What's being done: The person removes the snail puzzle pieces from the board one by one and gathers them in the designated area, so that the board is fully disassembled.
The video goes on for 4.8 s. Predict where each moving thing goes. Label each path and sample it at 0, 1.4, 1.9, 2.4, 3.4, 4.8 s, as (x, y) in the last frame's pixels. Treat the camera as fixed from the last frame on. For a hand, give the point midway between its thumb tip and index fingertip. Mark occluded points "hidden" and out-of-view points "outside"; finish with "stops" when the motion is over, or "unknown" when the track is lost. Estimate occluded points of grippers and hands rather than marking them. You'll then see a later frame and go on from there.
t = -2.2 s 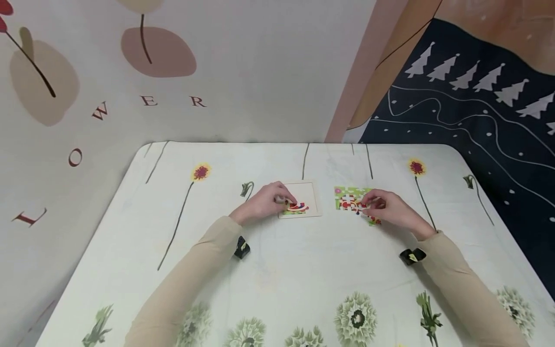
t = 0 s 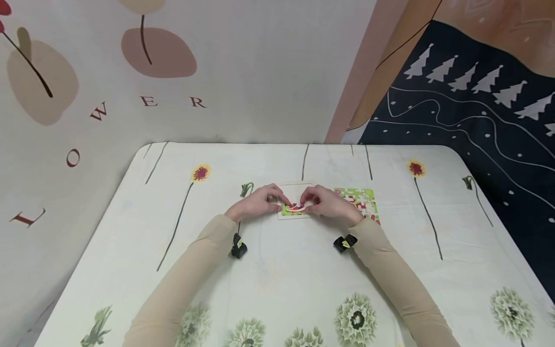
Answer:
red, white and purple puzzle piece: (298, 209) (303, 209) (315, 210) (332, 214) (354, 219) (357, 220)
right hand: (295, 207) (303, 207) (314, 207) (331, 209) (352, 215) (354, 215)

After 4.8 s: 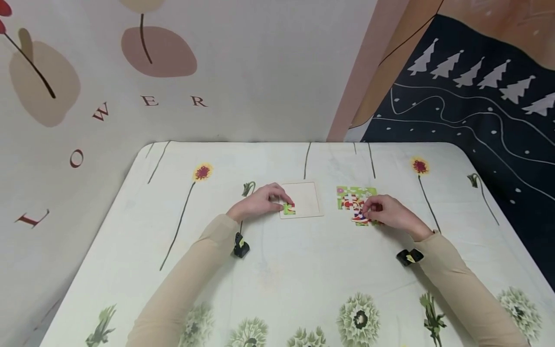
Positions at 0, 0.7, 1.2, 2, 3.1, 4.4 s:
green corner puzzle piece: (289, 209) (289, 209) (289, 209) (289, 209) (289, 207) (301, 209)
left hand: (280, 206) (278, 204) (274, 194) stops
right hand: (357, 214) (337, 204) (314, 199) (288, 202) (285, 205) (298, 205)

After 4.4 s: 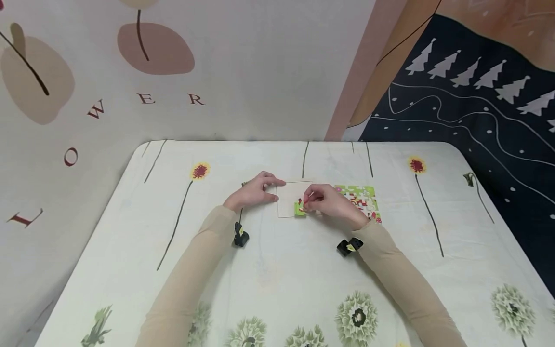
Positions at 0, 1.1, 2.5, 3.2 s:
green corner puzzle piece: (300, 208) (329, 210) (342, 215) (342, 215)
right hand: (297, 204) (328, 206) (339, 212) (340, 213)

